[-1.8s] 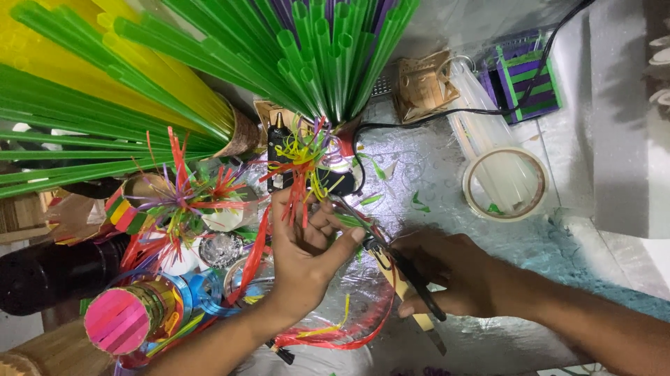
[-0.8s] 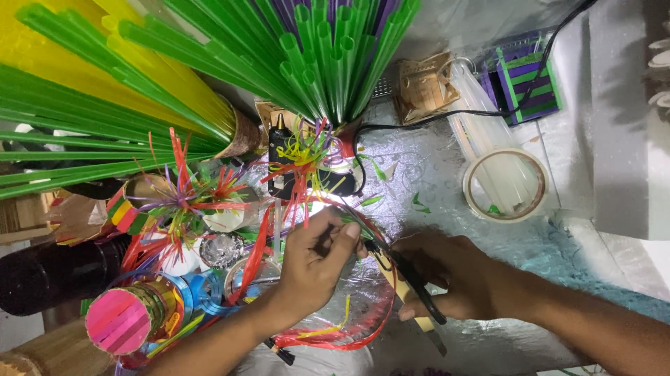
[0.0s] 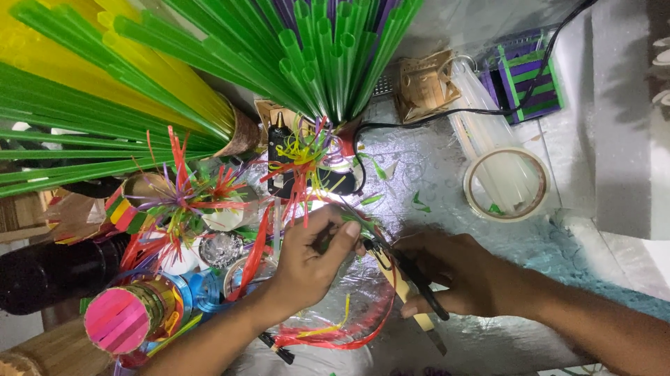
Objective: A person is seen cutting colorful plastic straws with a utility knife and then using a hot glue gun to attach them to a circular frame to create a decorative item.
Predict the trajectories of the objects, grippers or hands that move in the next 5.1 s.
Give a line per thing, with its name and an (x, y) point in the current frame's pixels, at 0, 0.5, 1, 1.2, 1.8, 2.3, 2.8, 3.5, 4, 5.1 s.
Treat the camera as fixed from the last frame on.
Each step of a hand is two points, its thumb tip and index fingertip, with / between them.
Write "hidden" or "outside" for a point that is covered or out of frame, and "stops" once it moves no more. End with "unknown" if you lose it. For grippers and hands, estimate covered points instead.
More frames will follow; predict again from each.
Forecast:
left hand: (354, 225)/(356, 241) (362, 231)/(359, 248) (360, 233)/(358, 249) (360, 233)/(357, 250) (360, 236)/(355, 254) (360, 233)/(358, 254) (355, 230)/(355, 257) (358, 233)/(358, 259) (356, 234)/(356, 260) (358, 237)/(350, 263)

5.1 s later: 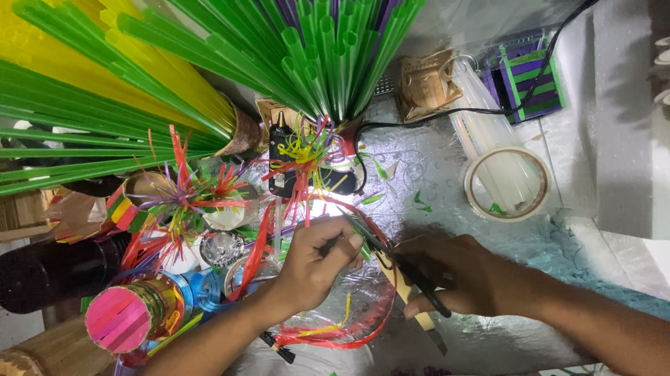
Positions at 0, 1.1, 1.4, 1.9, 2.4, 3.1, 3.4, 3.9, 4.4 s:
black-handled scissors: (399, 261) (430, 226) (436, 221) (431, 224) (427, 245) (439, 248) (424, 245) (397, 240) (394, 241)
small green straw piece: (362, 234) (377, 233) (374, 216) (371, 212) (371, 217) (383, 222) (383, 224) (378, 234) (377, 240)
left hand: (359, 236)/(351, 262) (376, 239)/(383, 227) (370, 230)/(374, 202) (361, 226)/(360, 213) (359, 227)/(363, 214) (369, 234)/(366, 223) (367, 232)/(364, 224) stops
right hand: (405, 311)/(387, 256) (436, 270)/(422, 214) (445, 260)/(429, 206) (452, 253)/(422, 203) (446, 249)/(430, 244) (434, 254)/(417, 256) (426, 250)/(402, 231) (386, 242)/(367, 217) (389, 238)/(366, 228)

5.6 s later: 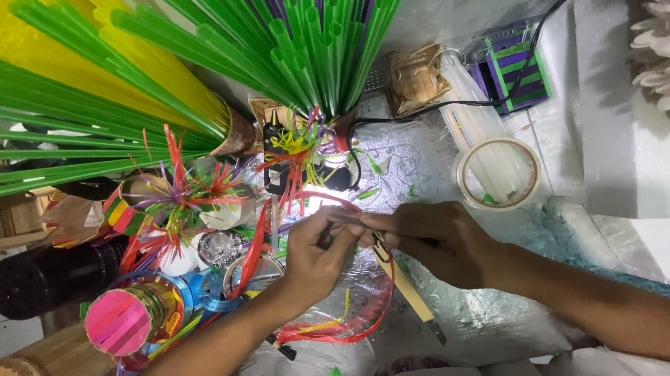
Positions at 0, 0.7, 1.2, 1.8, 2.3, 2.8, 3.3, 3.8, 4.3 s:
black-handled scissors: (385, 230) (438, 199) (398, 236) (388, 231) (387, 238) (383, 230) (388, 228) (421, 217) (397, 236)
small green straw piece: (366, 229) (390, 243) (377, 227) (370, 239) (366, 230) (369, 235) (372, 230) (374, 224) (380, 231)
left hand: (359, 226)/(363, 221) (379, 257)/(372, 268) (362, 235)/(366, 225) (364, 235)/(360, 244) (356, 233)/(357, 240) (362, 238)/(359, 246) (368, 228)/(370, 223) (368, 236)/(368, 241) (368, 234)/(375, 227)
right hand: (390, 232)/(362, 215) (428, 195)/(415, 169) (394, 249)/(373, 211) (392, 242)/(367, 224) (392, 246)/(359, 208) (390, 243)/(368, 223) (391, 236)/(368, 211) (408, 224)/(400, 195) (391, 247)/(370, 214)

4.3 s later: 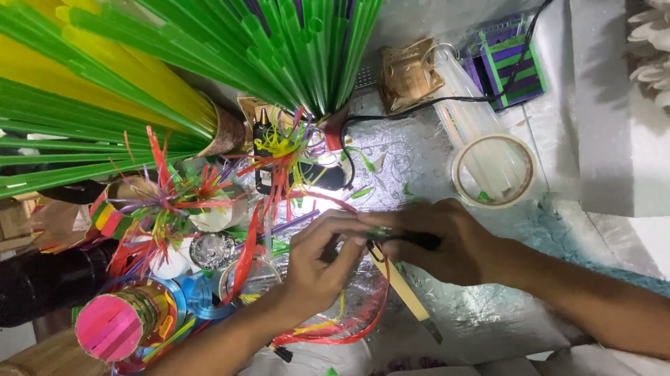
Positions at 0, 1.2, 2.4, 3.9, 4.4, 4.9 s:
black-handled scissors: (392, 236) (381, 224) (383, 238) (388, 249) (378, 237) (390, 238)
small green straw piece: (374, 232) (363, 233) (365, 236) (372, 249) (364, 239) (365, 227)
left hand: (361, 235)/(369, 227) (356, 236)/(354, 243) (356, 232)/(360, 223) (363, 249)/(362, 249) (360, 244)/(352, 254) (353, 241)/(355, 240)
right hand: (385, 248)/(364, 214) (404, 233)/(360, 214) (385, 245)/(358, 216) (388, 254)/(365, 233) (385, 237)/(361, 224) (391, 250)/(367, 202)

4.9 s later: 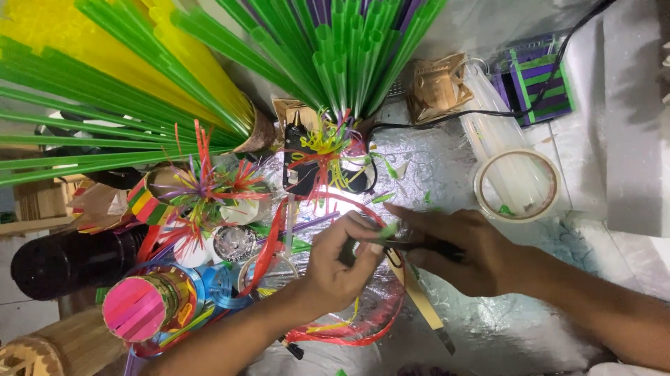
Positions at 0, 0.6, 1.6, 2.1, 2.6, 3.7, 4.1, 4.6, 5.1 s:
black-handled scissors: (412, 242) (403, 232) (408, 229) (429, 200) (425, 235) (407, 240) (431, 217) (424, 241) (412, 244)
small green straw piece: (388, 230) (382, 242) (383, 230) (379, 218) (384, 222) (388, 247) (389, 252) (374, 229) (384, 245)
left hand: (376, 243)/(378, 242) (376, 240)/(369, 249) (377, 238)/(371, 247) (373, 229)/(375, 223) (379, 228)/(381, 226) (383, 242)/(389, 241) (385, 255)/(378, 265) (370, 233)/(371, 235) (376, 239)/(385, 230)
right hand: (412, 255)/(392, 206) (407, 241)/(384, 229) (412, 235)/(388, 218) (421, 210)/(409, 186) (416, 243)/(397, 205) (409, 247)/(386, 230) (426, 218)/(397, 207) (418, 247)/(400, 210) (410, 242)/(387, 229)

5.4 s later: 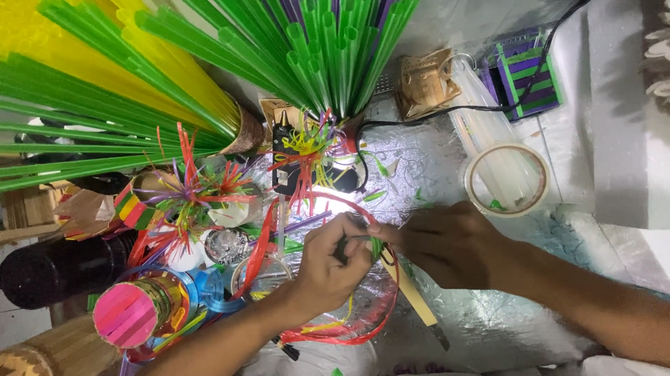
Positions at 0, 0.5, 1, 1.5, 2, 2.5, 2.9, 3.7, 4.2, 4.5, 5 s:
black-handled scissors: (396, 240) (391, 237) (432, 212) (401, 237) (398, 246) (396, 231) (401, 240) (397, 246) (393, 241) (401, 241) (399, 235)
small green straw piece: (376, 245) (371, 245) (371, 224) (377, 238) (377, 250) (372, 240) (376, 237) (376, 250) stops
left hand: (367, 242)/(359, 252) (363, 243)/(344, 257) (367, 245)/(357, 255) (372, 244)/(365, 252) (368, 246)/(358, 256) (368, 244)/(355, 255) (368, 243)/(362, 251) (368, 247)/(357, 257) (371, 248)/(348, 260) (369, 247)/(360, 253) (371, 248)/(356, 259)
right hand: (402, 242)/(371, 229) (411, 229)/(368, 231) (419, 206)/(412, 185) (398, 247)/(370, 226) (401, 244)/(369, 232) (413, 226)/(374, 228) (397, 247)/(372, 218) (400, 240)/(370, 234) (408, 232)/(373, 235) (400, 246)/(384, 213) (406, 232)/(377, 231)

